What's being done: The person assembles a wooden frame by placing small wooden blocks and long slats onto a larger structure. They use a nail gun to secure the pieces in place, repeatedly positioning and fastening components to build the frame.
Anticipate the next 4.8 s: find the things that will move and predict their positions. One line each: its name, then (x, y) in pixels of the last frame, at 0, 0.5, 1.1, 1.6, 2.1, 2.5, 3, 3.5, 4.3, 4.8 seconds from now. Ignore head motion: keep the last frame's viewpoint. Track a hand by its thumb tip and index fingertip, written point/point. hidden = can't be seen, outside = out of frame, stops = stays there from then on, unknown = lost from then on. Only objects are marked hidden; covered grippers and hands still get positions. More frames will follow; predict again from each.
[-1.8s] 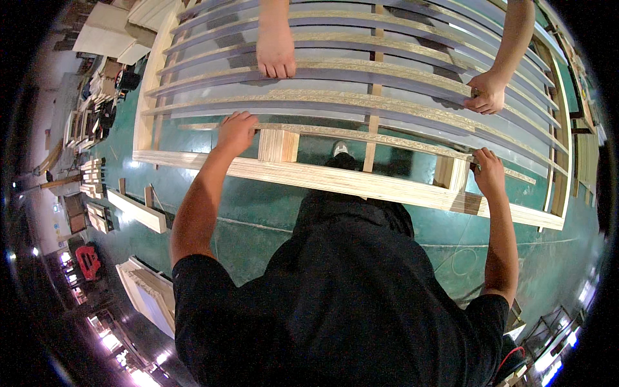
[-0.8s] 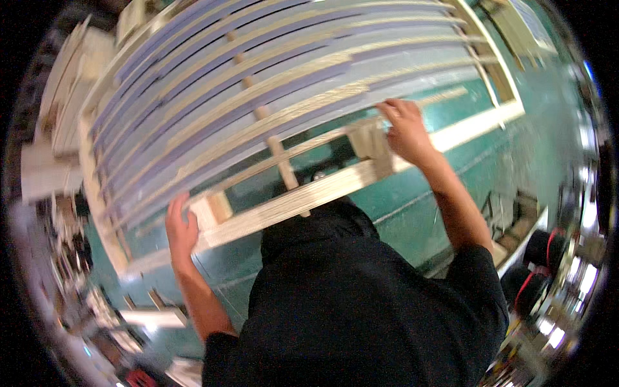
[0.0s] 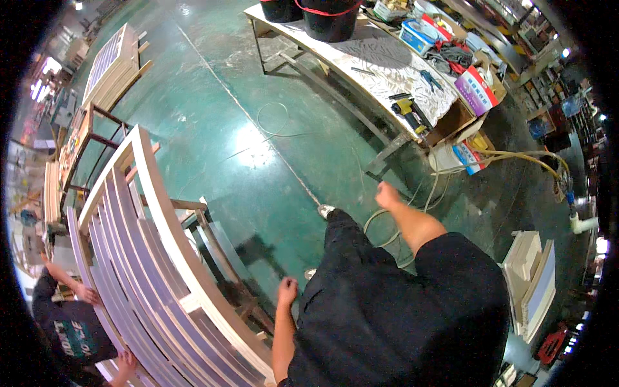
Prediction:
yellow and black nail gun: (411, 113) (400, 118) (347, 158) (276, 246) (260, 312) (246, 364) outside outside outside outside
left hand: (294, 282)/(293, 282) (298, 268)/(297, 270) (299, 280)/(296, 279) (300, 380)/(260, 386) (300, 385)/outside (292, 386)/(266, 384) outside outside stops
right hand: (380, 195)/(381, 189) (402, 129)/(413, 118) (353, 160)/(354, 158) (287, 239)/(284, 241) (278, 305)/(270, 304) (268, 361)/(254, 353) outside outside outside/(256, 386) outside/(253, 385)

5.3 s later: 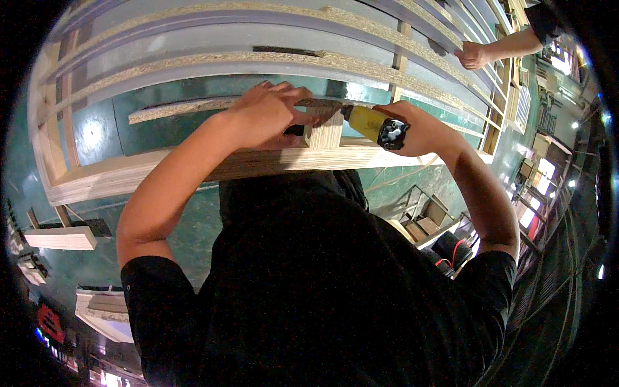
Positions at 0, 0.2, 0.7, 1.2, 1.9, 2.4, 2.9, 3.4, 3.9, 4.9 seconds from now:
yellow and black nail gun: (374, 125) (372, 126) (373, 117) (437, 180) (463, 142) (461, 136) (462, 138) (459, 138) (464, 140) (410, 180)
left hand: (291, 137)/(311, 120) (290, 136)/(312, 119) (297, 128)/(314, 108) (310, 106)/(311, 94) (421, 162)/(444, 135) (423, 162)/(438, 137) stops
right hand: (383, 149)/(369, 114) (380, 153)/(364, 112) (380, 142)/(377, 109) (438, 193)/(434, 175) (467, 161)/(462, 135) (466, 149)/(460, 133) (465, 150)/(460, 134) (465, 153)/(456, 131) (468, 150)/(461, 136) (409, 185)/(407, 180)

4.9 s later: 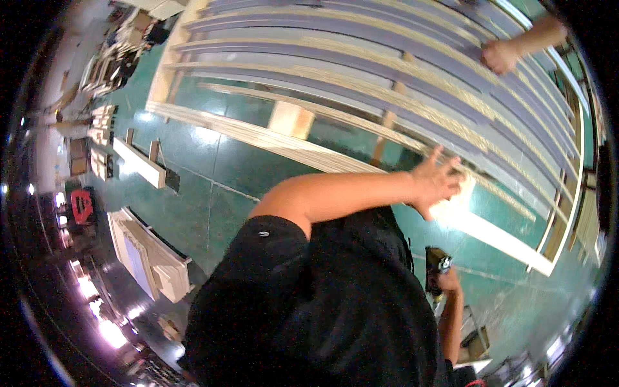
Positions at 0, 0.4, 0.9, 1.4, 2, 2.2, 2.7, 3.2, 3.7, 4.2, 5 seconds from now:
yellow and black nail gun: (437, 266) (410, 250) (334, 202) (280, 173) (221, 192) (207, 185) (193, 176) (137, 137) (150, 84) (150, 76) (151, 77)
left hand: (427, 217)/(457, 189) (340, 215)/(348, 200) (166, 96)/(166, 91) (174, 75)/(175, 62) (180, 68)/(182, 63) (182, 67)/(183, 62) (163, 76)/(170, 62) (168, 69)/(174, 72) stops
right hand: (433, 272)/(434, 266) (396, 254)/(403, 254) (323, 208)/(329, 206) (273, 175)/(277, 175) (214, 193)/(219, 196) (201, 188)/(208, 192) (185, 180)/(193, 180) (131, 140)/(138, 137) (141, 89)/(151, 85) (144, 77)/(152, 77) (144, 80)/(153, 78)

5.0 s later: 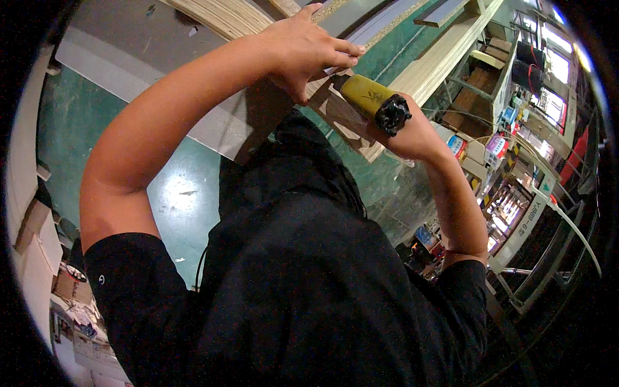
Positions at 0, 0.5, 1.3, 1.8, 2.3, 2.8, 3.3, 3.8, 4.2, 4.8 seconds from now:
yellow and black nail gun: (373, 102) (373, 103) (375, 110) (353, 68) (348, 56) (347, 56) (343, 55) (318, 64) (320, 79) (345, 96)
left hand: (291, 95)/(353, 64) (290, 96)/(354, 63) (288, 94)/(355, 61) (257, 59)/(324, 15) (270, 60)/(325, 21) (268, 62)/(326, 21) (268, 62)/(325, 20) (265, 70)/(313, 25) (281, 44)/(299, 18) (286, 25)/(289, 4)
right hand: (363, 129)/(357, 106) (358, 128)/(358, 107) (369, 136)/(364, 113) (353, 102)/(344, 76) (345, 86)/(327, 60) (334, 86)/(323, 57) (331, 86)/(320, 59) (327, 100)/(324, 80) (328, 107)/(329, 91) (347, 120)/(350, 100)

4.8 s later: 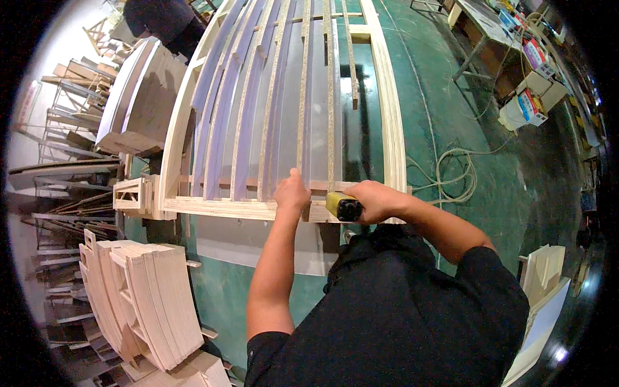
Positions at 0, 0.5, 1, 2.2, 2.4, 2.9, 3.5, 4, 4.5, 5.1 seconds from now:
yellow and black nail gun: (342, 206) (346, 204) (347, 202) (337, 190) (324, 193) (321, 195) (316, 197) (319, 194) (319, 193) (330, 194)
left hand: (305, 189)/(295, 179) (305, 187)/(298, 179) (304, 183)/(300, 178) (306, 216)/(308, 176) (306, 225)/(310, 178) (310, 218)/(310, 177) (310, 218)/(312, 174) stops
right hand: (355, 217)/(350, 204) (356, 217)/(353, 203) (353, 218)/(352, 202) (344, 210)/(337, 194) (333, 209)/(324, 197) (329, 212)/(318, 201) (322, 215)/(316, 206) (327, 212)/(318, 204) (325, 211)/(318, 203) (340, 211)/(333, 202)

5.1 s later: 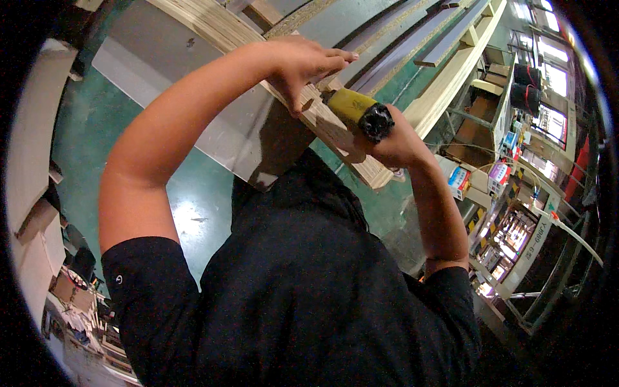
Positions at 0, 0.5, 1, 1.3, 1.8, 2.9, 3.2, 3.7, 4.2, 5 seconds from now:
yellow and black nail gun: (360, 113) (363, 128) (355, 106) (359, 110) (365, 113) (347, 123) (341, 141) (329, 143) (330, 143) (321, 138)
left hand: (290, 105)/(346, 65) (274, 98)/(331, 52) (293, 110)/(347, 62) (296, 114)/(344, 67) (299, 113)/(346, 67) (297, 111)/(346, 63) (292, 110)/(339, 62) (263, 62)/(289, 18) (293, 32)/outside (298, 22)/(316, 1)
right hand: (358, 140)/(350, 121) (360, 156)/(358, 138) (344, 130)/(343, 111) (345, 134)/(346, 114) (356, 138)/(361, 118) (342, 153)/(344, 131) (334, 167)/(342, 150) (326, 162)/(332, 146) (324, 169)/(334, 150) (317, 164)/(324, 146)

